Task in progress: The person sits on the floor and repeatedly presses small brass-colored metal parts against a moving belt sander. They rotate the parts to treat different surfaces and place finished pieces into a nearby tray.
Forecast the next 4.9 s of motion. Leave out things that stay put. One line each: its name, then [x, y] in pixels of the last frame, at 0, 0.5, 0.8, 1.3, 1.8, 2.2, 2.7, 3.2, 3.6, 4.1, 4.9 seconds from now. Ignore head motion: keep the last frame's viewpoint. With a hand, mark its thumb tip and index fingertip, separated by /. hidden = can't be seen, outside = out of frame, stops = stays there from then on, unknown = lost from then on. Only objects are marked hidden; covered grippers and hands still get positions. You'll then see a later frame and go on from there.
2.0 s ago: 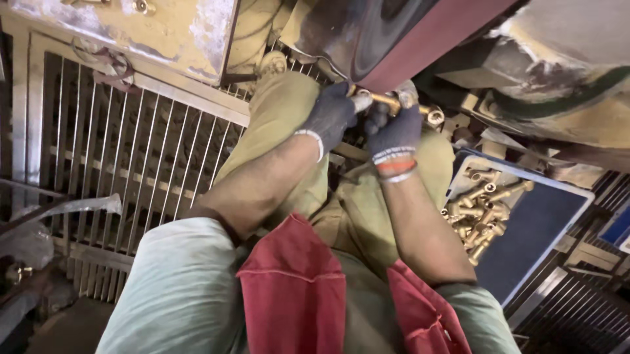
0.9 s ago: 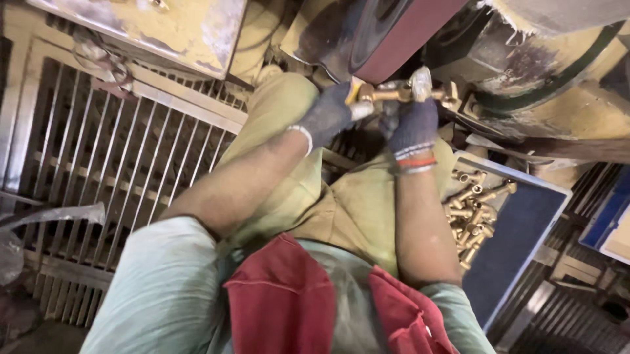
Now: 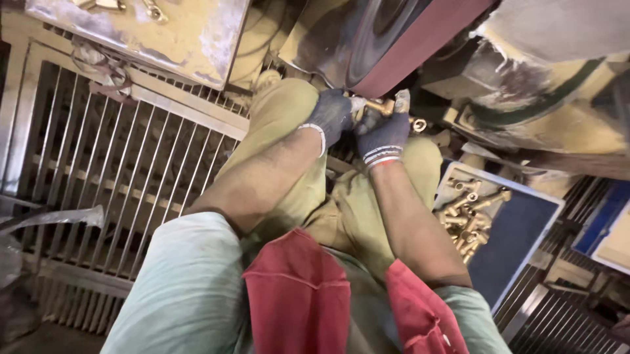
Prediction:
brass pipe fitting: [389, 110] [391, 205] [380, 200] [370, 134] [362, 128] [364, 125] [369, 128] [356, 119] [371, 130] [387, 128] [357, 128]
left hand: [366, 98]/[368, 99] [392, 163]/[401, 148] [378, 183]/[393, 159] [380, 112]/[382, 99] [366, 103]/[368, 102] [369, 100]/[370, 104] [377, 111]/[382, 100] [357, 99]/[359, 102] [375, 116]/[381, 104] [401, 140]/[397, 115] [361, 100]/[363, 99]
right hand: [409, 89]/[388, 97] [414, 228]/[381, 187] [348, 230]/[360, 187] [350, 146]/[359, 123] [343, 136]/[345, 114] [352, 128]/[349, 119] [360, 135]/[362, 120] [348, 129]/[343, 125] [346, 149]/[352, 133] [369, 145]/[373, 121] [349, 139]/[343, 129]

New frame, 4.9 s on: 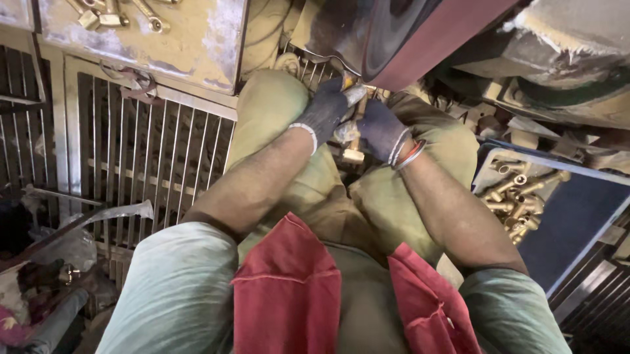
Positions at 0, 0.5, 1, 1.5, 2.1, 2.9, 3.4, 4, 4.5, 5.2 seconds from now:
brass pipe fitting: [358, 120] [364, 110] [372, 116] [366, 116] [376, 106] [385, 132] [391, 143] [356, 115] [359, 115] [357, 137]
left hand: [360, 89]/[363, 87] [367, 82]/[370, 80] [376, 102]/[380, 95] [369, 91]/[370, 97] [374, 96]/[372, 87] [378, 138]/[381, 116] [380, 149]/[390, 119] [355, 98]/[358, 99] [367, 96]/[367, 97] [371, 126]/[373, 106]
right hand: [350, 133]/[343, 124] [348, 119]/[351, 103] [350, 127]/[354, 109] [349, 127]/[345, 113] [368, 122]/[364, 106] [366, 141]/[365, 121] [381, 146]/[373, 126] [348, 126]/[342, 120] [342, 127]/[345, 102] [337, 158]/[337, 126]

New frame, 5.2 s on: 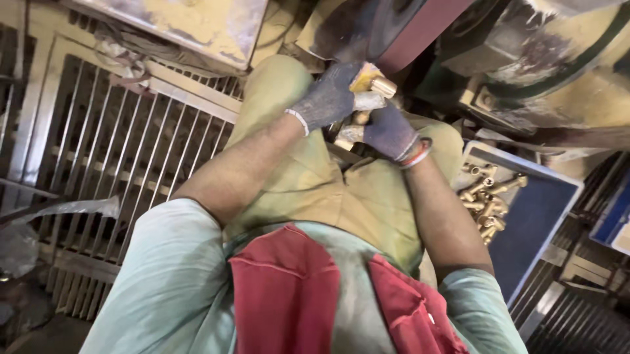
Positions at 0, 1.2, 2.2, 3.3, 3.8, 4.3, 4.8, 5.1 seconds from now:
brass pipe fitting: hidden hidden [438, 177] [380, 98] [364, 108] [366, 107] [395, 193] [396, 185]
left hand: [379, 101]/[382, 85] [261, 79]/[261, 59] [373, 135]/[379, 112] [392, 91]/[386, 77] [379, 86]/[376, 88] [387, 82]/[382, 82] [390, 198]/[419, 166] [391, 198]/[421, 162]
right hand: [342, 133]/[344, 104] [449, 195]/[453, 193] [446, 185]/[447, 157] [368, 113]/[371, 95] [350, 116]/[356, 106] [356, 114]/[365, 103] [360, 215]/[356, 186] [357, 190]/[363, 165]

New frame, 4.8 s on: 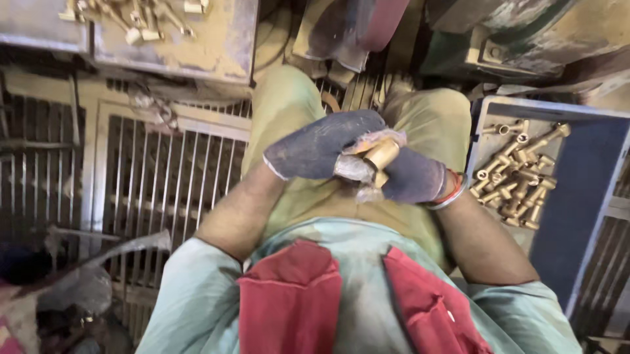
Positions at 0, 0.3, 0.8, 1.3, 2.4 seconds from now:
brass pipe fitting: [379, 167] [379, 159] [361, 91] [349, 100] [351, 101]
left hand: [371, 172]/[392, 134] [374, 173]/[392, 130] [359, 81]/[369, 64] [347, 77]/[349, 73] [357, 80]/[360, 74]
right hand: [355, 198]/[343, 170] [348, 176]/[345, 150] [343, 113]/[344, 92] [340, 106]/[336, 100] [335, 114]/[338, 96]

